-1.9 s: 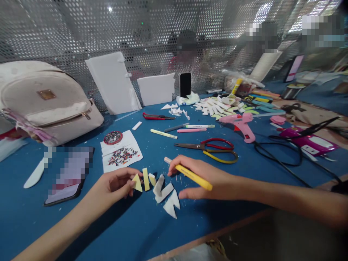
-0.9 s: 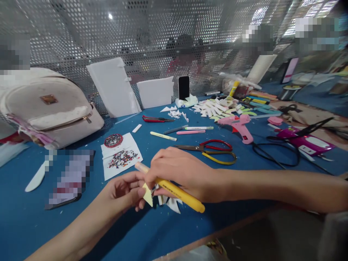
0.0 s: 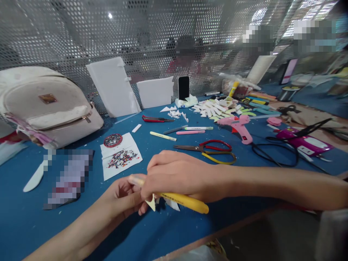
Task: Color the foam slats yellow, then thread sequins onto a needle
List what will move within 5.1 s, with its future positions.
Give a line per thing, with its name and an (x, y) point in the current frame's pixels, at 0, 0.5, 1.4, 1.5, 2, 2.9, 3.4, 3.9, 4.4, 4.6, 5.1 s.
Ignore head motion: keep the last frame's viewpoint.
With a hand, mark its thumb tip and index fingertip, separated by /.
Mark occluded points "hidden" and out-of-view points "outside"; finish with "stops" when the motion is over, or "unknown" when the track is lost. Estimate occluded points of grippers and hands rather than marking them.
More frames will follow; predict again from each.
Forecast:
yellow slatted foam fish: (162, 203) (157, 187) (164, 175) (165, 176) (167, 181) (173, 175) (173, 174) (164, 183) stops
yellow marker: (171, 195) (174, 170) (189, 158) (187, 154) (182, 156) (189, 151) (194, 157) (183, 164) (182, 123) (180, 124) (176, 124)
left hand: (154, 192)/(152, 197) (142, 179)/(145, 177) (140, 166)/(140, 163) (144, 173)/(143, 169) (150, 198)/(150, 185) (148, 183)/(150, 180) (158, 186)/(163, 169) (143, 199)/(150, 179) (130, 146)/(133, 143) (126, 130)/(127, 129) (127, 96)/(131, 96)
right hand: (157, 192)/(150, 204) (172, 206)/(158, 167) (174, 165)/(163, 177) (176, 162)/(167, 167) (175, 171)/(169, 166) (186, 156)/(181, 155) (191, 165)/(185, 162) (182, 165)/(174, 166) (189, 124)/(191, 125) (185, 122)/(185, 121) (140, 129)/(139, 129)

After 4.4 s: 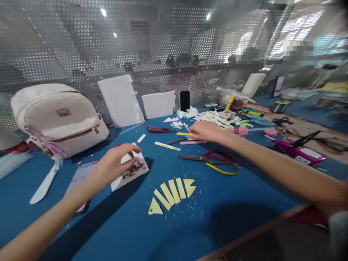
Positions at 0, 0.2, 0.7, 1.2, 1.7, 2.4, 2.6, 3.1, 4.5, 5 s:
left hand: (139, 157)/(142, 154) (134, 141)/(135, 140) (138, 110)/(140, 110) (130, 119)/(132, 119) (140, 131)/(140, 129) (124, 121)/(125, 122) (132, 127)/(132, 128) unknown
right hand: (192, 135)/(194, 135) (188, 133)/(188, 132) (145, 139)/(144, 139) (143, 140)/(144, 139) (142, 131)/(142, 133) (143, 113)/(144, 114) (142, 114)/(143, 115) (143, 117)/(143, 117) (143, 127)/(143, 128) (146, 122)/(146, 122)

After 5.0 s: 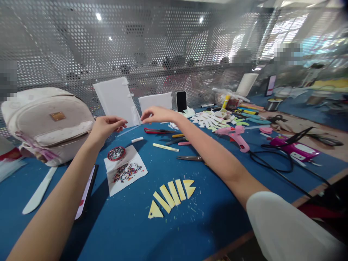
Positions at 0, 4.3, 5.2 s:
left hand: (128, 122)/(127, 123) (136, 138)/(135, 134) (156, 160)/(156, 164)
right hand: (144, 124)/(143, 124) (131, 156)/(124, 167) (154, 156)/(150, 155)

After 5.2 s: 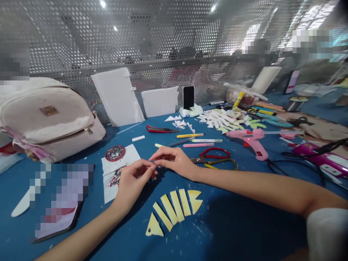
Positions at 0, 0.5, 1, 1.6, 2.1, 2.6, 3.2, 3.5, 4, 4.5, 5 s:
thin needle: (156, 166) (154, 168) (154, 166) (147, 164) (146, 163) (156, 170) (156, 171) (154, 167) (151, 167) (152, 166) (155, 169)
left hand: (156, 166)/(156, 170) (154, 168)/(156, 163) (153, 168)/(156, 165) (147, 161)/(153, 169) (146, 161)/(151, 172) (157, 172)/(158, 169) (154, 171)/(156, 173) (153, 168)/(153, 169) (150, 165)/(149, 169) (151, 166)/(148, 169) (155, 170)/(151, 173)
right hand: (155, 162)/(150, 161) (155, 170)/(155, 169) (155, 166)/(154, 163) (155, 165)/(155, 166) (154, 161)/(157, 164) (155, 166)/(158, 169) (155, 165)/(153, 165) (155, 164)/(157, 166) (154, 169)/(156, 169) (158, 157)/(154, 161) (153, 167)/(156, 168)

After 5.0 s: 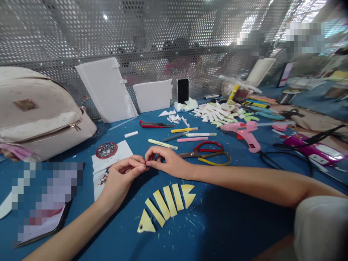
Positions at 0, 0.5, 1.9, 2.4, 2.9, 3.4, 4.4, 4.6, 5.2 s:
left hand: (146, 166)/(143, 169) (145, 165)/(141, 168) (146, 165)/(145, 169) (142, 162)/(141, 167) (150, 166)/(148, 166) (145, 162)/(145, 166) (146, 162)/(145, 165) (147, 163)/(146, 166) (143, 159)/(143, 164)
right hand: (144, 163)/(147, 164) (150, 155)/(147, 155) (152, 147)/(152, 150) (148, 153)/(150, 156) (146, 164)/(145, 165) (155, 143)/(151, 147) (146, 158)/(149, 161) stops

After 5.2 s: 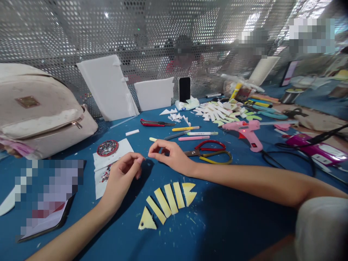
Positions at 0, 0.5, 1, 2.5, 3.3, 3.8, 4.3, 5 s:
thin needle: (146, 158) (147, 159) (146, 160) (147, 161) (147, 161) (146, 166) (148, 164) (148, 162)
left hand: (144, 157)/(144, 162) (146, 159)/(146, 163) (146, 161)/(146, 163) (147, 161)/(147, 165) (146, 160)/(145, 166) (144, 167)/(145, 178) (146, 165)/(146, 175) (147, 163)/(146, 175)
right hand: (148, 154)/(151, 157) (147, 155)/(150, 158) (147, 159)/(147, 160) (148, 158)/(149, 160) (146, 159)/(150, 160) (146, 162)/(153, 160) (150, 155)/(152, 153) (156, 144)/(156, 144)

